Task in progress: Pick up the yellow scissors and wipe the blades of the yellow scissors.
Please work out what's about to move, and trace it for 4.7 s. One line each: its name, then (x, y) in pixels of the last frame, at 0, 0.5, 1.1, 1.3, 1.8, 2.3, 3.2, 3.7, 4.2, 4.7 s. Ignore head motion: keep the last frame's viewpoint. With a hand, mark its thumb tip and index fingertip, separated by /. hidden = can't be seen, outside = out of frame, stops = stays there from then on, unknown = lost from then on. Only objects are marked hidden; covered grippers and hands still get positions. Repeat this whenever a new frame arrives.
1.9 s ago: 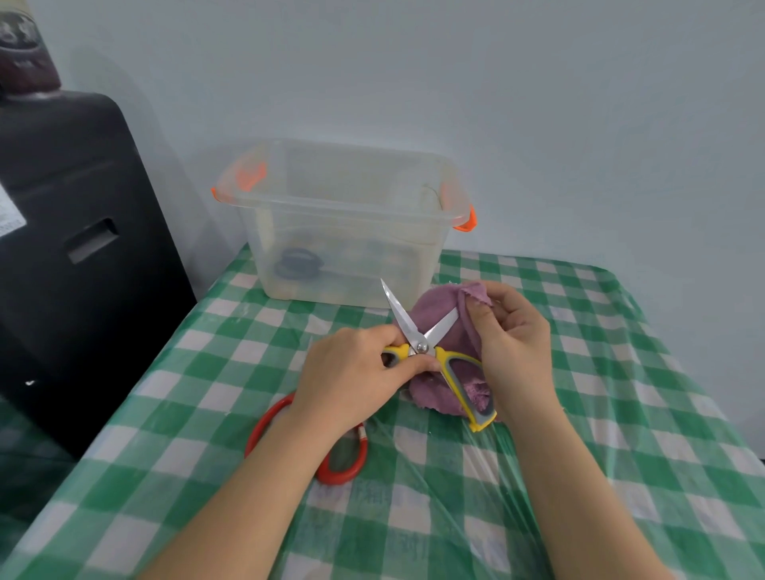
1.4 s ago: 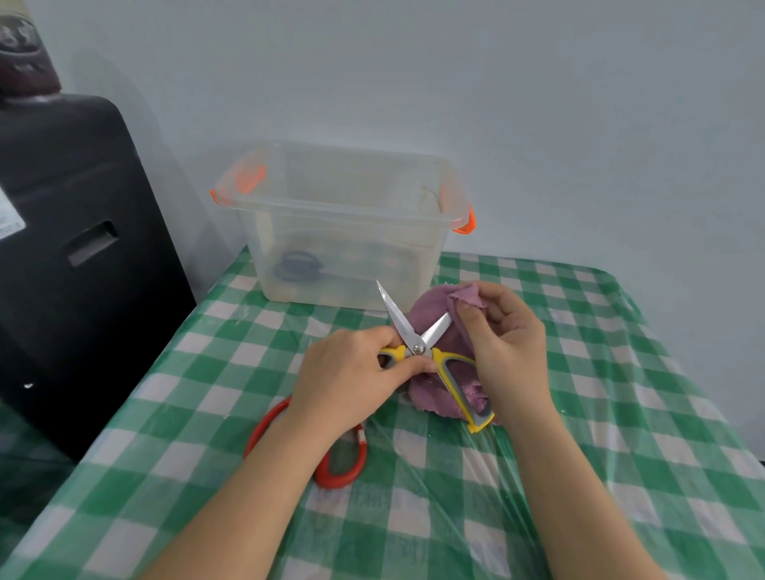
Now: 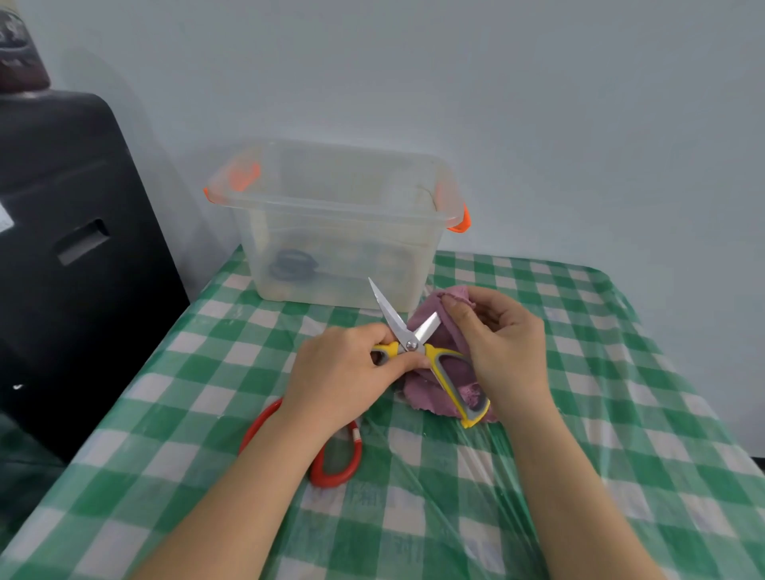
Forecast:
yellow-handled scissors: (411, 347) (415, 352) (411, 346) (406, 340) (405, 344) (405, 342) (417, 351) (412, 342) (408, 345) (389, 329)
pink cloth: (443, 353) (451, 350) (453, 349) (443, 357) (430, 367) (429, 368) (451, 346) (438, 356) (440, 350) (429, 364)
left hand: (434, 358)/(397, 371) (439, 363)/(412, 360) (432, 356)/(392, 371) (429, 345)/(381, 366) (425, 346)/(386, 357) (425, 344)/(386, 354) (441, 363)/(419, 351) (435, 350)/(400, 365) (432, 352)/(408, 351) (412, 331)/(384, 343)
right hand: (449, 295)/(446, 291) (480, 287)/(448, 309) (492, 283)/(469, 294) (449, 293)/(451, 299) (407, 324)/(429, 326) (409, 325)/(431, 325) (486, 282)/(495, 299) (437, 299)/(460, 304) (448, 291)/(465, 302) (430, 306)/(445, 314)

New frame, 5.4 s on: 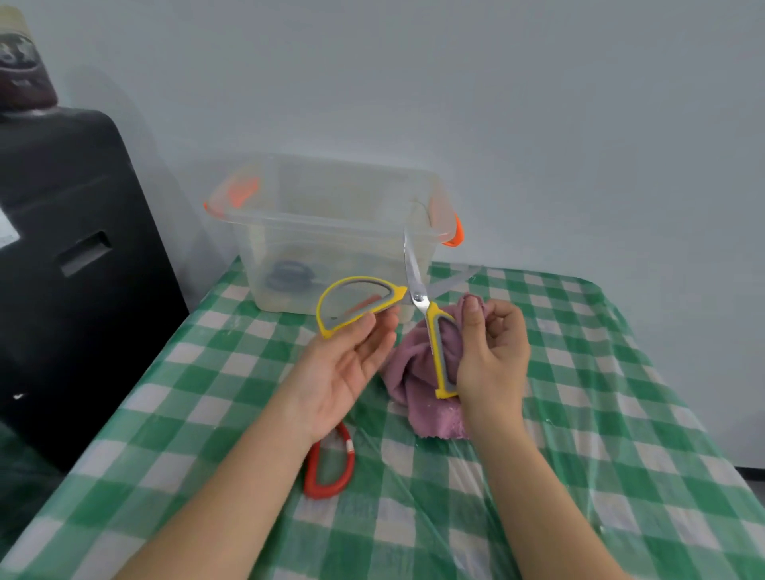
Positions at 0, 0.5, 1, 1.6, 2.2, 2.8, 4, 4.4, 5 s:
yellow-handled scissors: (416, 300) (372, 302) (381, 340) (393, 343) (392, 349) (394, 354) (391, 348) stops
pink cloth: (430, 368) (421, 373) (436, 368) (434, 383) (427, 388) stops
left hand: (379, 313)/(392, 306) (344, 297)/(359, 301) (364, 306)/(376, 321) (374, 312)/(373, 328) (387, 316)/(380, 329) (386, 318)/(381, 326) (381, 314)/(379, 318) (380, 315)/(377, 325) (379, 313)/(374, 326)
right hand: (471, 300)/(474, 317) (420, 318)/(427, 325) (450, 307)/(449, 318) (428, 327)/(439, 332) (409, 336)/(435, 342) (405, 346)/(440, 342) (396, 347)/(441, 330) (421, 336)/(444, 323) (409, 344)/(440, 325)

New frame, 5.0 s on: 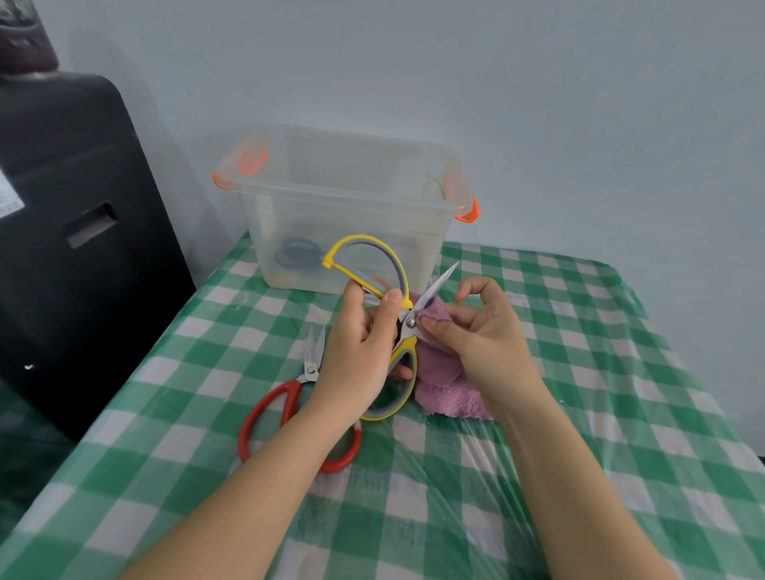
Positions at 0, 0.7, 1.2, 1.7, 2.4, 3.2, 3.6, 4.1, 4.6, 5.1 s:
right hand: (423, 320)/(457, 301) (418, 318)/(459, 302) (416, 315)/(453, 301) (415, 308)/(462, 302) (411, 309)/(426, 309) (416, 312)/(434, 310) (441, 311)/(451, 303) (423, 307)/(451, 306) (418, 313)/(457, 303) (430, 304)/(460, 298)

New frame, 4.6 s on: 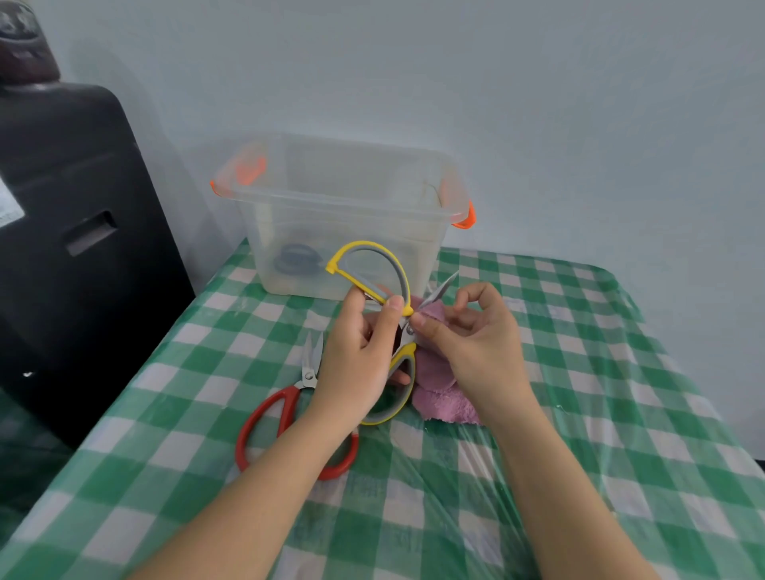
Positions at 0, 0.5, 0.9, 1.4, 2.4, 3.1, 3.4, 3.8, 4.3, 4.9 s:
right hand: (414, 320)/(453, 310) (426, 311)/(455, 305) (420, 313)/(460, 308) (441, 293)/(441, 304) (415, 310)/(431, 311) (413, 314)/(434, 315) (422, 316)/(440, 315) (415, 315)/(445, 310) (417, 310)/(442, 312) (421, 308)/(442, 313)

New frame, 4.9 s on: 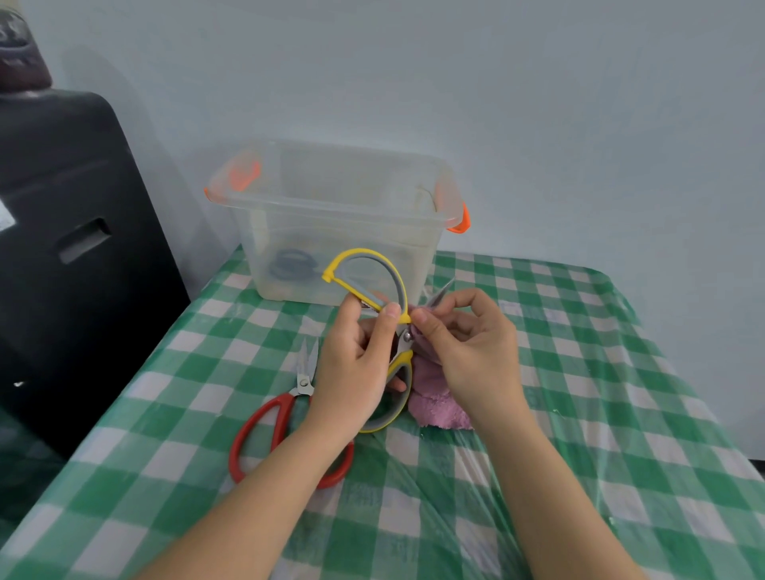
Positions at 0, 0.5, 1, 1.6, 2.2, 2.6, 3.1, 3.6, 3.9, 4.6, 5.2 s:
pink cloth: (430, 375) (438, 367) (434, 369) (437, 371) (441, 373) (440, 372) stops
left hand: (391, 301)/(381, 313) (377, 295)/(372, 318) (385, 298)/(377, 319) (382, 300)/(375, 321) (384, 300)/(382, 316) (386, 299)/(380, 318) (391, 303)/(389, 322) (385, 300)/(386, 317) (394, 304)/(395, 319) (374, 297)/(374, 313) (387, 302)/(385, 318)
right hand: (416, 314)/(436, 318) (448, 293)/(460, 304) (410, 315)/(441, 305) (424, 312)/(444, 316) (426, 317)/(451, 322) (424, 317)/(449, 323) (423, 315)/(450, 318) (423, 308)/(454, 307) (423, 306)/(456, 314) (447, 300)/(457, 290) (424, 307)/(448, 308)

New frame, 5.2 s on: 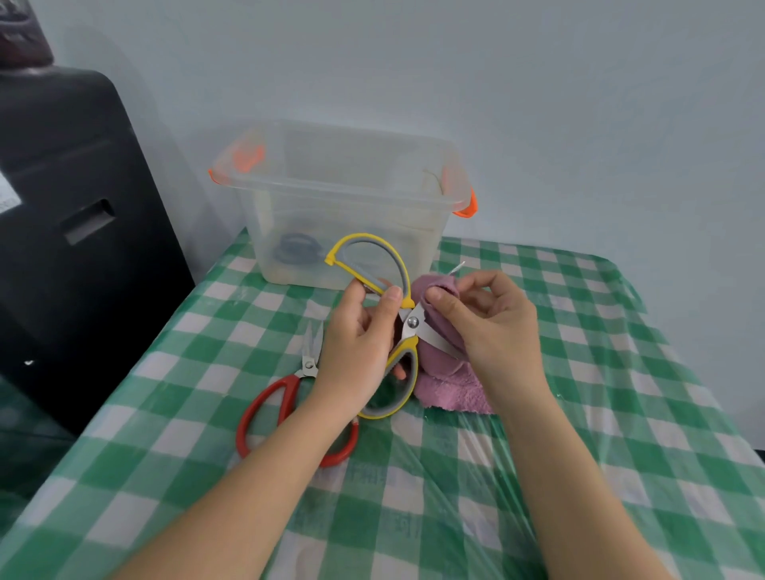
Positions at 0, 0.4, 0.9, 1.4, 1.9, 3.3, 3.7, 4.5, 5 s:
right hand: (430, 291)/(454, 292) (443, 292)/(472, 286) (441, 288)/(478, 287) (438, 293)/(469, 276) (444, 290)/(478, 279) (427, 295)/(470, 251) (443, 283)/(474, 255) (442, 295)/(477, 237) (458, 279)/(479, 246)

